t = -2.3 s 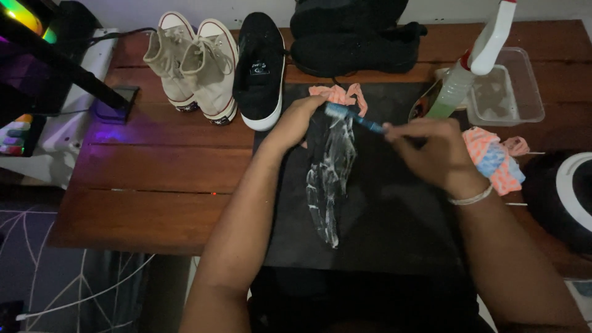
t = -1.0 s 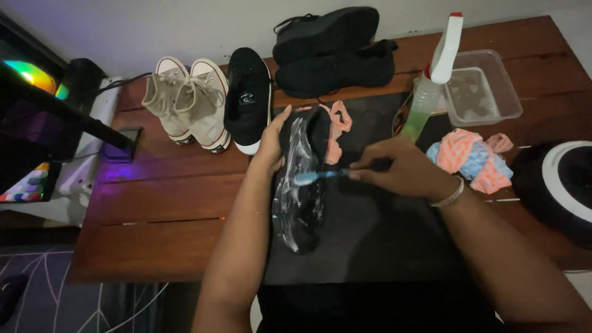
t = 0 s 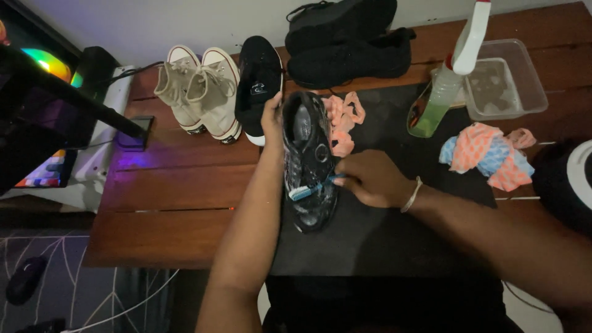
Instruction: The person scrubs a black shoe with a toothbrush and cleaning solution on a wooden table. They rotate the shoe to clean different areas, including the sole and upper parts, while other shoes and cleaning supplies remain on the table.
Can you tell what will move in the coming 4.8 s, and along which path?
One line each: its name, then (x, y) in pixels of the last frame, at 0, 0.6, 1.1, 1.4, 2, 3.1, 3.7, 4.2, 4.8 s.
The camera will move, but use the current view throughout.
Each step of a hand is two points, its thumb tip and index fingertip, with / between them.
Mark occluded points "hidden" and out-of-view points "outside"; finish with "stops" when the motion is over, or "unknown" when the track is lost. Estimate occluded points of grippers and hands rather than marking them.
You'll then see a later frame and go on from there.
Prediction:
black soapy sneaker: (308, 162) (307, 163) (317, 160) (314, 163) (305, 171) (319, 165) (320, 163) (310, 150) (311, 151)
blue toothbrush: (331, 180) (356, 159) (354, 145) (354, 145) (354, 159) (354, 163) (347, 184) (353, 168) (365, 159)
left hand: (279, 100)/(287, 96) (280, 100)/(298, 88) (304, 111)/(315, 87) (295, 114)/(312, 93) (270, 130)/(267, 128) (301, 121)/(336, 87) (306, 123)/(337, 98) (279, 123)/(296, 79) (283, 133)/(303, 81)
right hand: (336, 179)/(339, 180) (364, 157)/(360, 159) (364, 146)/(363, 145) (364, 145)/(362, 145) (368, 153)/(363, 156) (371, 163)/(361, 163) (360, 180)/(367, 191) (368, 165)/(362, 169) (379, 161)/(378, 158)

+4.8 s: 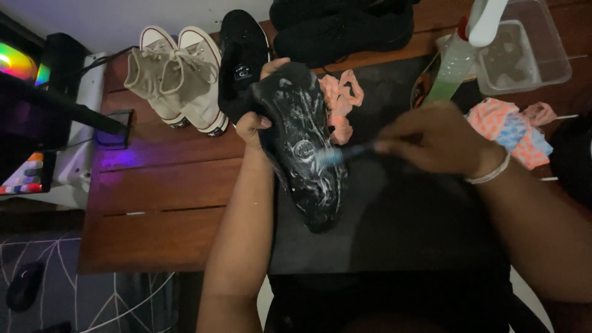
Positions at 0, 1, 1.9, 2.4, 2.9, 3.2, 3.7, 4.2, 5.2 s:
black soapy sneaker: (302, 145) (301, 145) (316, 151) (315, 153) (317, 155) (318, 157) (321, 159) (321, 157) (333, 152)
blue toothbrush: (363, 149) (364, 145) (367, 131) (376, 164) (373, 125) (376, 115) (368, 146) (376, 171) (378, 163)
left hand: (269, 126)/(287, 64) (272, 126)/(289, 63) (296, 128)/(319, 61) (295, 128)/(321, 63) (300, 129)/(320, 62) (295, 131)/(324, 63) (291, 131)/(324, 53) (294, 131)/(327, 54) (316, 142)/(319, 78)
right hand: (379, 150)/(377, 147) (383, 143)/(379, 142) (382, 137)/(382, 132) (393, 166)/(393, 166) (386, 130)/(387, 128) (391, 119)/(395, 119) (385, 141)/(380, 144) (390, 171)/(389, 171) (391, 163)/(389, 161)

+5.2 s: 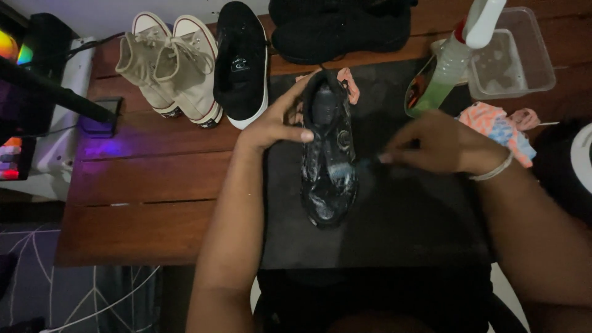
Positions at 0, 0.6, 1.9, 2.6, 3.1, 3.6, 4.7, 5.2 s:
blue toothbrush: (372, 161) (375, 164) (372, 165) (362, 171) (360, 167) (369, 129) (363, 153) (366, 128)
left hand: (312, 137)/(317, 74) (323, 144)/(326, 72) (322, 144)/(325, 71) (321, 144)/(323, 74) (321, 144)/(323, 73) (321, 144)/(324, 73) (315, 104)/(320, 75) (318, 105)/(323, 75)
right hand: (385, 161)/(382, 159) (387, 162)/(383, 162) (384, 162)/(380, 160) (372, 167)/(365, 163) (370, 162)/(366, 161) (381, 135)/(379, 131) (380, 154)/(372, 152) (381, 133)/(374, 130)

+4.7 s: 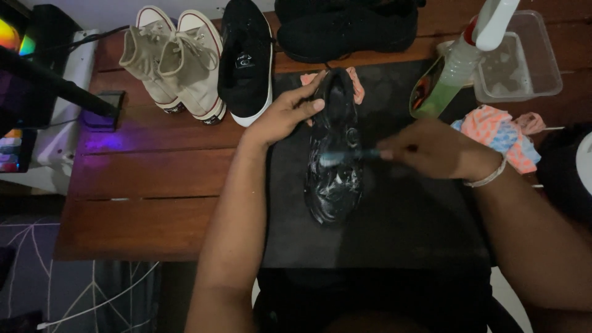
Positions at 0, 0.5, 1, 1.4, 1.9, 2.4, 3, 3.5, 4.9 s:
black soapy sneaker: (335, 147) (334, 147) (331, 154) (326, 157) (307, 161) (316, 162) (335, 169) (334, 171) (297, 173)
blue toothbrush: (368, 154) (372, 129) (366, 136) (363, 141) (369, 148) (369, 125) (377, 124) (357, 149) (362, 101)
left hand: (321, 104)/(326, 75) (324, 104)/(330, 74) (317, 118)/(321, 85) (305, 129)/(303, 97) (297, 82)/(317, 82) (310, 82)/(328, 90) (325, 111)/(333, 94) (321, 115)/(333, 102) (310, 112)/(331, 90)
right hand: (386, 155)/(377, 153) (387, 135)/(380, 131) (383, 140)/(368, 136) (380, 143)/(362, 140) (386, 147)/(374, 147) (387, 132)/(378, 127) (393, 129)/(391, 123) (380, 152)/(368, 128) (371, 69)/(374, 76)

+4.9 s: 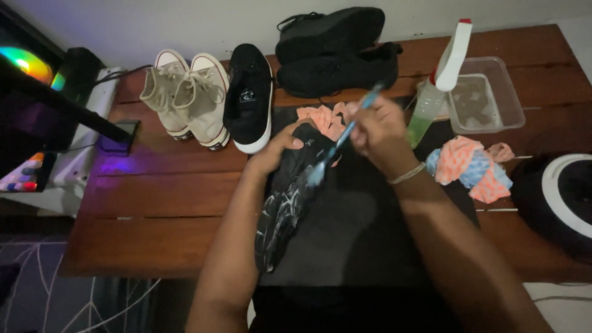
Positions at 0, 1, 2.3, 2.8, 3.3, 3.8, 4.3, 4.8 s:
black soapy sneaker: (290, 194) (295, 191) (289, 190) (290, 190) (300, 189) stops
blue toothbrush: (347, 132) (351, 130) (339, 149) (357, 123) (340, 136) (348, 128) (335, 136) (326, 148)
left hand: (303, 141)/(322, 122) (312, 138)/(321, 118) (306, 135)/(331, 133) (300, 131)/(314, 119) (306, 126)/(319, 115) (310, 128)/(319, 114) (307, 127)/(320, 118) (305, 131)/(321, 123)
right hand: (353, 106)/(356, 111) (361, 108)/(363, 113) (341, 125)/(346, 130) (371, 100)/(370, 109) (349, 112)/(351, 121) (359, 103)/(360, 112) (346, 122)/(345, 125) (325, 132)/(334, 138)

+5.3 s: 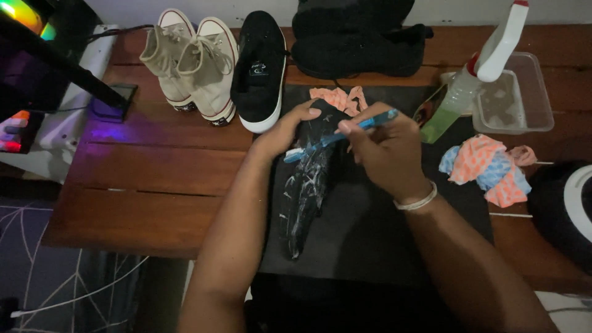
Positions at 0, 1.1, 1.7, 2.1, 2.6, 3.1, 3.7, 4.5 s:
black soapy sneaker: (310, 176) (312, 176) (312, 175) (312, 176) (292, 171) (303, 157) (298, 157) (304, 151)
blue toothbrush: (342, 134) (371, 110) (369, 114) (393, 97) (357, 122) (372, 109) (362, 125) (363, 122)
left hand: (323, 111)/(336, 99) (320, 107)/(331, 97) (319, 109)/(329, 97) (317, 111)/(334, 99) (318, 95)/(343, 101) (304, 85)/(322, 99) (286, 92)/(300, 99) (315, 110)/(317, 77)
right hand: (342, 120)/(349, 129) (388, 89)/(387, 95) (378, 94)/(381, 100) (413, 76)/(409, 85) (372, 96)/(372, 105) (389, 86)/(388, 94) (376, 98)/(374, 105) (374, 98)/(380, 110)

